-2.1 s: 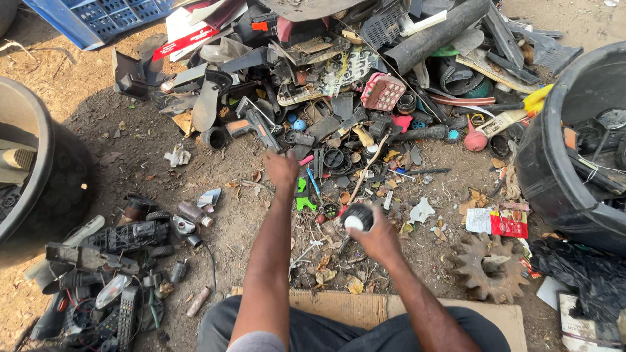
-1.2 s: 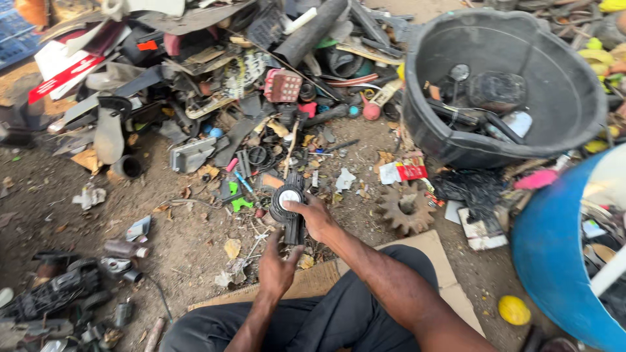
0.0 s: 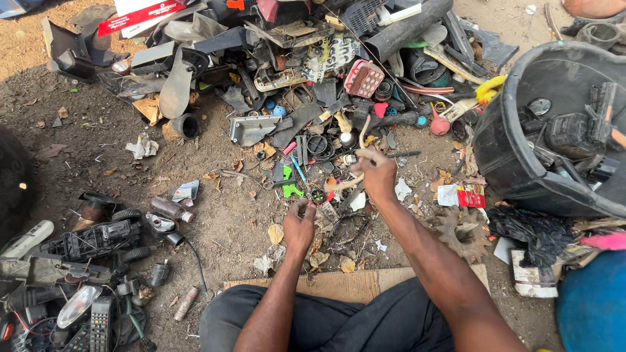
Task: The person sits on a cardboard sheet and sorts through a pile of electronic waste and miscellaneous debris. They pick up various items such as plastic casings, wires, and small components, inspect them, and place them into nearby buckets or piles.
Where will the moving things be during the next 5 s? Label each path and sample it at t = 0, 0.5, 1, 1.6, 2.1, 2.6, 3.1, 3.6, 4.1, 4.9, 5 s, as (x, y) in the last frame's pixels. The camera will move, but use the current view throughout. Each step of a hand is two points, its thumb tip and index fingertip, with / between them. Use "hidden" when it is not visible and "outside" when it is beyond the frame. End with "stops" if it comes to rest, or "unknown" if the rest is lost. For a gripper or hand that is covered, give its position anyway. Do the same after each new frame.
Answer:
long thin beige strip: (362, 156) (617, 186) hidden hidden hidden hidden hidden hidden hidden hidden hidden
dark grey plastic tube: (396, 119) (396, 119) (396, 119) (374, 143) (372, 215) (302, 207) (293, 204) (266, 211) (277, 215) (279, 240) (279, 240)
flat grey angled plastic piece: hidden hidden hidden hidden hidden hidden (342, 168) (349, 212) (359, 210) (267, 255) (177, 208)
left hand: (311, 206)/(307, 203) (318, 213)/(318, 209) (319, 213)/(316, 206) (313, 214)/(311, 209) (337, 210)/(341, 210) (311, 199)/(310, 201) (307, 203)/(308, 205) (301, 207)/(288, 200) (298, 215)/(294, 210) (241, 248)/(247, 246) (133, 223)/(148, 219)
right hand: (362, 160)/(357, 152) (602, 208)/(612, 192) (395, 175)/(393, 163) (382, 156)/(387, 154) (371, 210)/(368, 194) (377, 111)/(377, 121) (346, 172)/(358, 158) (360, 223)/(356, 211) (374, 206)/(377, 199) (358, 216)/(355, 207) (358, 215)/(354, 207)

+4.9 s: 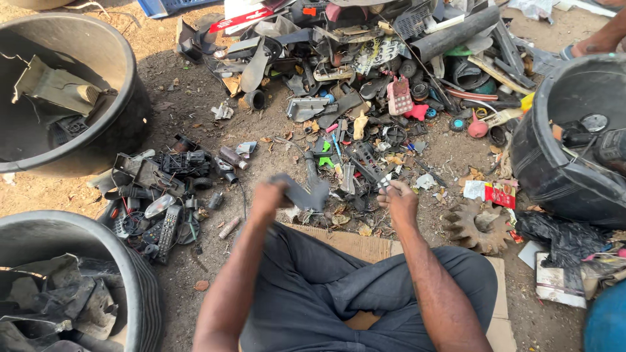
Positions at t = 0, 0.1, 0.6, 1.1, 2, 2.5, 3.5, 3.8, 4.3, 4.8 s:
dark grey plastic tube: (312, 172) (312, 172) (312, 172) (312, 172) (312, 172) (312, 172) (335, 163) (374, 168) (359, 166) (414, 181)
flat grey angled plastic piece: (304, 194) (249, 131) hidden hidden hidden hidden hidden hidden hidden hidden
black perforated strip: (368, 168) (372, 163) (385, 171) (366, 189) outside (387, 175) hidden hidden hidden hidden
straight black plastic bar: hidden (370, 164) (370, 164) (370, 164) (370, 164) (370, 164) (368, 155) (385, 161) (496, 200) (395, 173)
light grey ridged plastic piece: (347, 179) (347, 179) (347, 179) (344, 192) hidden hidden (371, 188) stops
left hand: (286, 181)/(291, 183) (221, 133)/(230, 134) (343, 186)/(342, 184) (329, 181)/(332, 179) (368, 197)/(380, 181) (362, 189)/(362, 185) (343, 184)/(332, 170) (378, 204)/(365, 174) (359, 186)/(352, 170) (392, 209)/(385, 180)
right hand: (389, 187)/(388, 181) (389, 186)/(387, 180) (386, 192)/(394, 177) (351, 216)/(348, 209) outside (374, 207)/(373, 205) (385, 175)/(388, 174) (378, 187)/(378, 188) (508, 212)/(515, 209) (399, 191)/(393, 188)

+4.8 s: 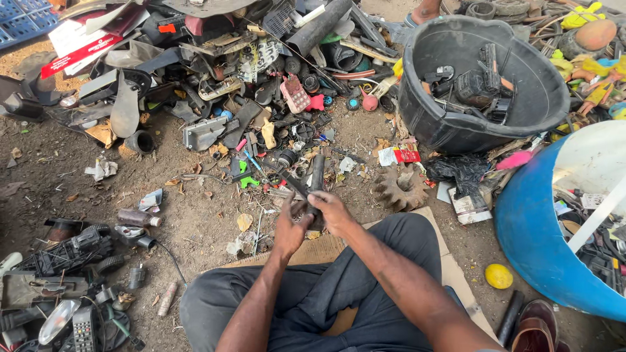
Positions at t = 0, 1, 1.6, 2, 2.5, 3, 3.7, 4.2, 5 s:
dark grey plastic tube: (317, 182) (469, 97) hidden hidden hidden hidden hidden hidden hidden
light grey ridged plastic piece: (283, 199) (283, 197) (305, 176) (309, 224) (304, 175) (304, 175) hidden hidden hidden
curved black cord: hidden (303, 210) (327, 186) (330, 217) hidden hidden hidden hidden hidden
left hand: (309, 215)/(292, 190) (272, 200)/(263, 191) (272, 200)/(266, 194) (281, 201)/(286, 206) (275, 207)/(266, 202) (260, 211)/(260, 210) (238, 199)/(234, 192) (236, 193)/(239, 198) (239, 189)/(241, 191)
right hand: (308, 195)/(302, 194) (366, 140)/(368, 127) (336, 172)/(329, 165) (333, 206)/(327, 199) (543, 211)/(546, 201) (314, 199)/(314, 187) (274, 206)/(276, 204) (257, 194)/(257, 189) (306, 193)/(300, 198)

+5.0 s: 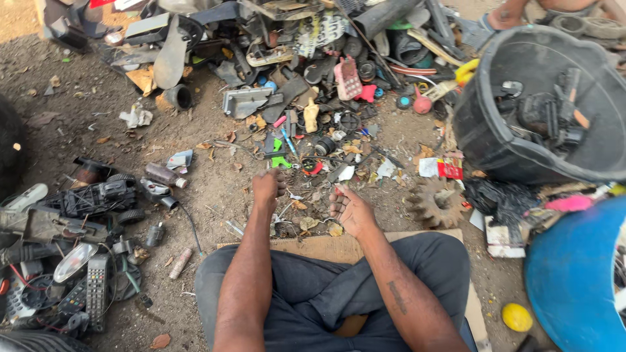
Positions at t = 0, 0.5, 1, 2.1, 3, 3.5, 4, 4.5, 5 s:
black toy wheels with white cap: (325, 146) (325, 146) (325, 146) (319, 141) (342, 178) (434, 167) (437, 158) (544, 119) hidden
cream plastic toy figure: (311, 115) (311, 115) (311, 115) (311, 115) (311, 115) (311, 115) (311, 115) (311, 115) (292, 117)
left hand: (277, 169)/(279, 171) (271, 181)/(273, 183) (288, 191)/(288, 195) (278, 176)/(277, 178) (289, 172)/(307, 182) (293, 176)/(304, 181) (296, 178)/(304, 183) (295, 180)/(304, 184) (284, 175)/(288, 179)
right hand: (347, 188)/(339, 192) (481, 226)/(473, 214) (501, 252)/(482, 234) (314, 149)/(319, 133) (342, 187)/(344, 170) (432, 176)/(441, 162) (440, 171)/(445, 147) (368, 165)/(370, 151) (293, 136)/(291, 129)

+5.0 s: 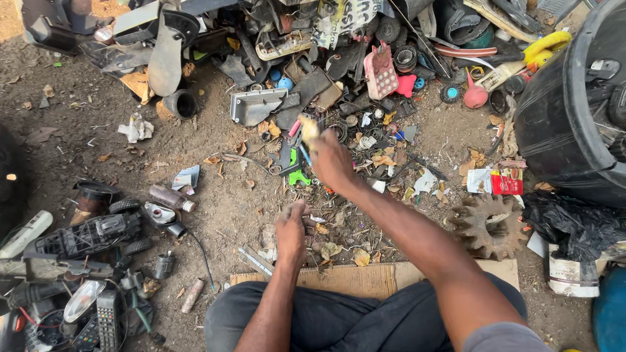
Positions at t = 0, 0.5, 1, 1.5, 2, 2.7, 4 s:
cream plastic toy figure: (310, 130) (481, 199) (324, 225) (314, 222) (315, 223) (318, 210) (369, 214)
pink toy phone: (380, 71) (380, 71) (380, 71) (364, 84) (335, 139) (360, 158) outside
bright pink plastic toy: (404, 85) (404, 85) (404, 85) (384, 85) (376, 125) (367, 183) hidden
left hand: (301, 201)/(307, 202) (310, 206)/(315, 211) (332, 218)/(327, 222) (319, 216)/(318, 219) (321, 213)/(319, 216) (324, 206)/(322, 207) (344, 220)/(344, 222)
right hand: (311, 154)/(309, 145) (493, 221)/(495, 208) (373, 159)/(377, 157) (373, 95)/(384, 86) (388, 122)/(380, 120) (370, 191)/(376, 173) (366, 236)/(369, 225)

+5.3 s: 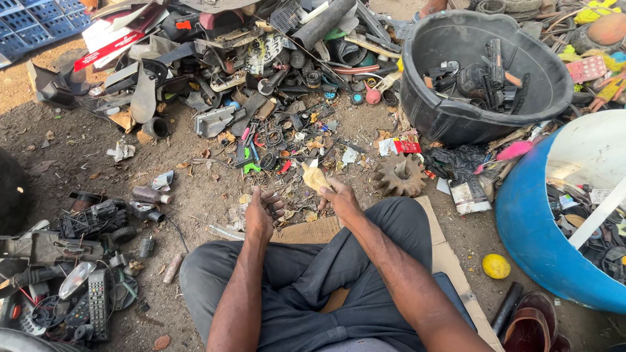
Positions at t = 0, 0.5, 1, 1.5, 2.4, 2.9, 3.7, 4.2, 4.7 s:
cream plastic toy figure: (315, 177) (405, 174) (377, 153) hidden hidden hidden hidden hidden hidden
small round black component: hidden hidden hidden hidden (268, 164) (268, 164) (298, 190) hidden hidden
thin black wire: hidden hidden hidden hidden hidden hidden (328, 150) (314, 154) (353, 110)
left hand: (255, 187)/(274, 190) (263, 187)/(277, 193) (262, 187)/(283, 191) (262, 186)/(281, 189) (259, 181)/(262, 182) (249, 186)/(251, 188) (215, 175)/(224, 176) (237, 172)/(244, 192) (238, 177)/(246, 182)
right hand: (321, 189)/(317, 181) (402, 175)/(403, 171) (383, 166)/(377, 166) (465, 164)/(450, 153) (309, 172)/(306, 169) (268, 174)/(272, 162) (299, 171)/(286, 179) (315, 158)/(317, 155) (354, 99)/(351, 91)

